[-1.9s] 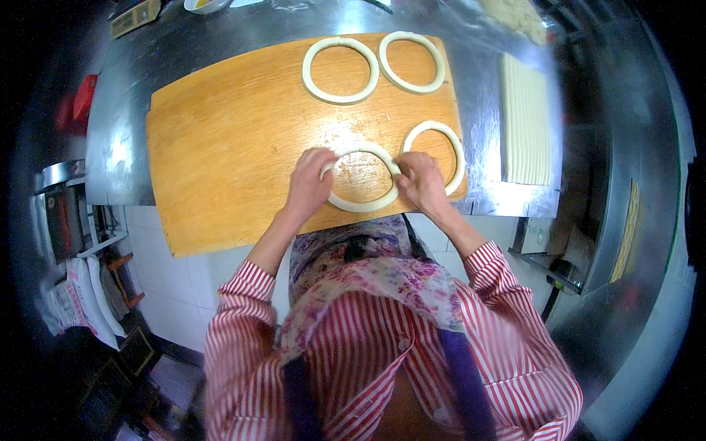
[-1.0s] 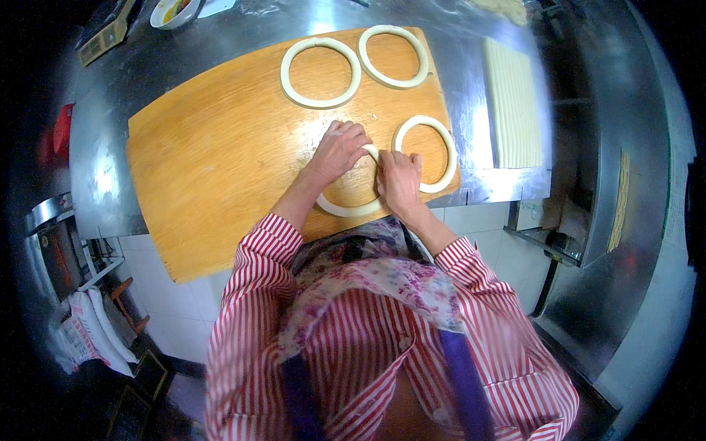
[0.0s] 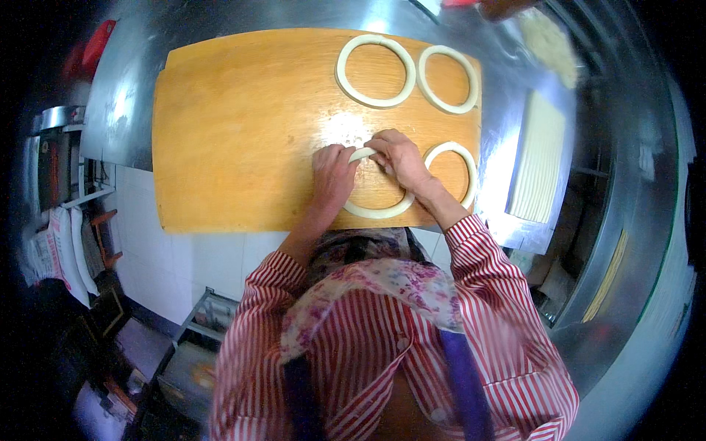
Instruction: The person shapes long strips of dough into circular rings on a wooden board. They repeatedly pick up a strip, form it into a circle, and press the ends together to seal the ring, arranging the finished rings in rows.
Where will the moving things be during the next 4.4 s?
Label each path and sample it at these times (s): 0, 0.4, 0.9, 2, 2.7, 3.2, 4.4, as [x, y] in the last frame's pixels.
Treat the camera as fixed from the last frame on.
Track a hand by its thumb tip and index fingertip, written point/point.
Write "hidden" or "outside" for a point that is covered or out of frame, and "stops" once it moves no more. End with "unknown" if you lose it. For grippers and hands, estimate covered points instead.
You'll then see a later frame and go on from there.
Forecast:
dough ring: [376, 183] [376, 183] [376, 177] [384, 180] [308, 137] stops
length of dough: [523, 152] [523, 152] [523, 152] [523, 152] [487, 124] [483, 112] [190, 74]
left hand: [357, 164]/[353, 149] [357, 164]/[351, 150] [361, 197]/[363, 179] [387, 165]/[394, 157] [444, 110]/[476, 106] [423, 90]/[444, 90] [164, 109]/[165, 102]
right hand: [374, 158]/[369, 146] [377, 154]/[371, 142] [386, 207]/[382, 194] [414, 184]/[428, 157] [427, 184]/[455, 176] [411, 166]/[434, 152] [276, 115]/[270, 102]

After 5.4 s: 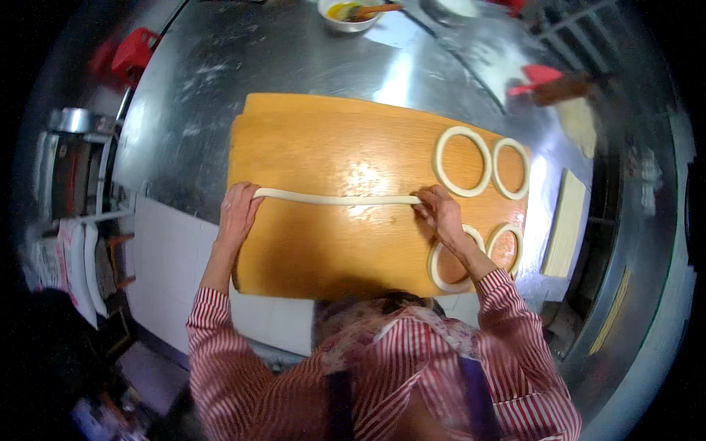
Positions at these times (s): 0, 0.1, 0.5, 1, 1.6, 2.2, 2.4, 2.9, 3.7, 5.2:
length of dough: [336, 201] [351, 186] [390, 132] [394, 140] [397, 144] stops
left hand: [261, 195]/[258, 185] [270, 178]/[266, 168] [345, 150]/[333, 139] [362, 137]/[350, 124] [364, 183]/[372, 176] [385, 176]/[388, 164] [385, 170]/[387, 162] [394, 188]/[394, 178] [396, 184]/[397, 171] [389, 177]/[394, 168]
right hand: [423, 208]/[420, 196] [437, 195]/[434, 182] [426, 172]/[436, 167] [420, 144]/[430, 142] [422, 190]/[411, 178] [390, 177]/[396, 160] [391, 178]/[399, 156] [417, 189]/[407, 175] [412, 180]/[412, 173] [403, 181]/[405, 172]

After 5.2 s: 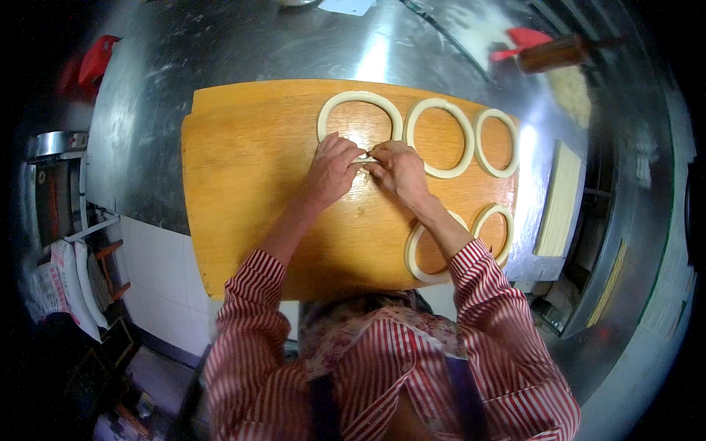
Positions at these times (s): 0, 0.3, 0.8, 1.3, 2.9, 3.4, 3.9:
left hand: [356, 164]/[360, 154] [355, 164]/[360, 156] [364, 169]/[361, 159] [365, 165]/[364, 158] [369, 169]/[373, 156] [331, 126]/[318, 108] [311, 146]/[315, 133]
right hand: [372, 167]/[372, 157] [371, 166]/[372, 157] [381, 166]/[378, 156] [377, 165]/[374, 157] [406, 154]/[408, 140] [385, 119]/[397, 110] [411, 140]/[409, 125]

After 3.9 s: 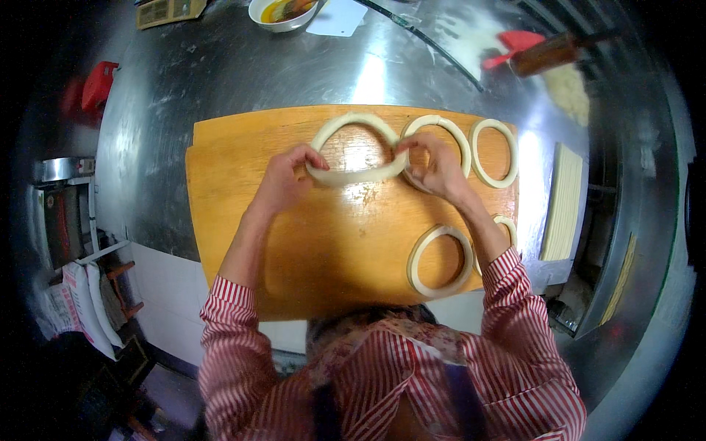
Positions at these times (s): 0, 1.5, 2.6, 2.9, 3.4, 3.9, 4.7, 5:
length of dough: [356, 149] [356, 158] [361, 165] stops
length of dough: [554, 201] [554, 201] [554, 201] [554, 201] [551, 205] [539, 195] [375, 282] [289, 279]
left hand: [309, 173]/[312, 160] [340, 134]/[336, 118] [324, 173]/[324, 153] [481, 169]/[493, 153] [531, 186]/[544, 186] [531, 159]/[540, 162] [282, 266]/[280, 248] [239, 289]/[233, 277]
right hand: [405, 161]/[402, 146] [374, 140]/[384, 127] [511, 224]/[525, 212] [520, 239]/[536, 234] [516, 237]/[534, 229] [513, 238]/[522, 230] [440, 282]/[436, 270] [367, 262]/[354, 251]

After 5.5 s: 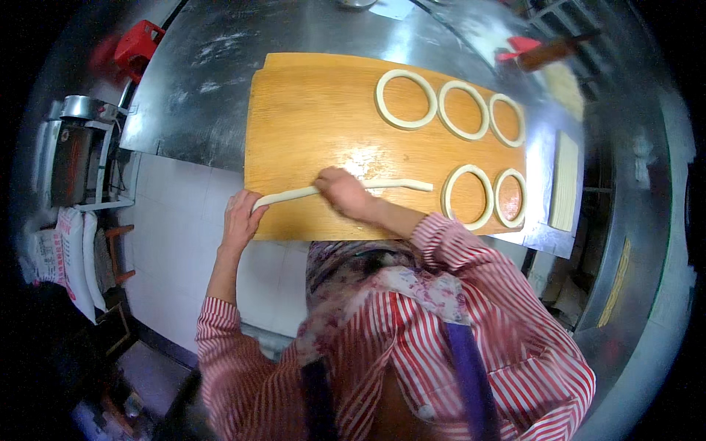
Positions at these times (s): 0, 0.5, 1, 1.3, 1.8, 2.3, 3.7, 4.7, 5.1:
length of dough: [340, 186] [361, 177] [398, 183] [401, 186] [410, 189] stops
left hand: [265, 207]/[260, 200] [270, 191]/[263, 186] [365, 186]/[351, 175] [371, 178]/[356, 167] [388, 220]/[392, 208] [399, 230]/[402, 216] [405, 222]/[407, 213] [406, 217]/[404, 211] [408, 215]/[407, 210]
right hand: [325, 194]/[319, 188] [445, 181]/[441, 167] [418, 195]/[427, 191] [423, 181]/[435, 181] [432, 220]/[423, 207] [418, 230]/[416, 215] [424, 219]/[421, 212] [420, 215]/[421, 210] [418, 215]/[418, 210]

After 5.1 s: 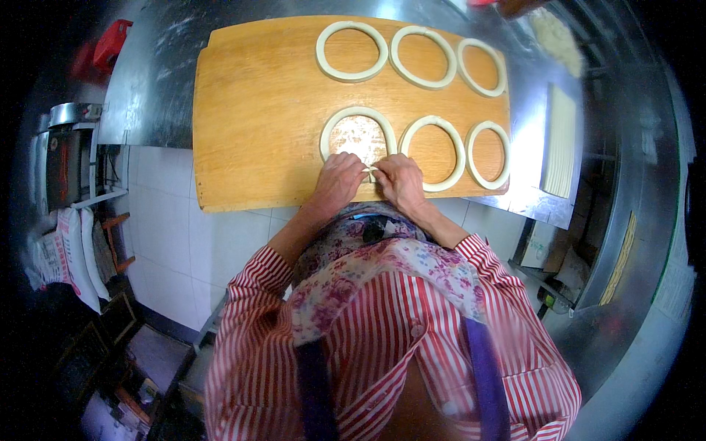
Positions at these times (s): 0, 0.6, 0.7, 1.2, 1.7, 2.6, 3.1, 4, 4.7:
left hand: [365, 175]/[363, 169] [359, 179]/[361, 165] [357, 180]/[360, 166] [358, 187]/[359, 175] [363, 179]/[361, 171] [354, 184]/[360, 165] [357, 177]/[370, 152] [369, 176]/[374, 160] [329, 143]/[321, 130]
right hand: [376, 174]/[377, 170] [374, 181]/[374, 171] [369, 182]/[371, 171] [379, 186]/[376, 173] [376, 175]/[376, 167] [369, 185]/[370, 172] [379, 196]/[371, 180] [380, 195]/[374, 184] [380, 136]/[392, 126]

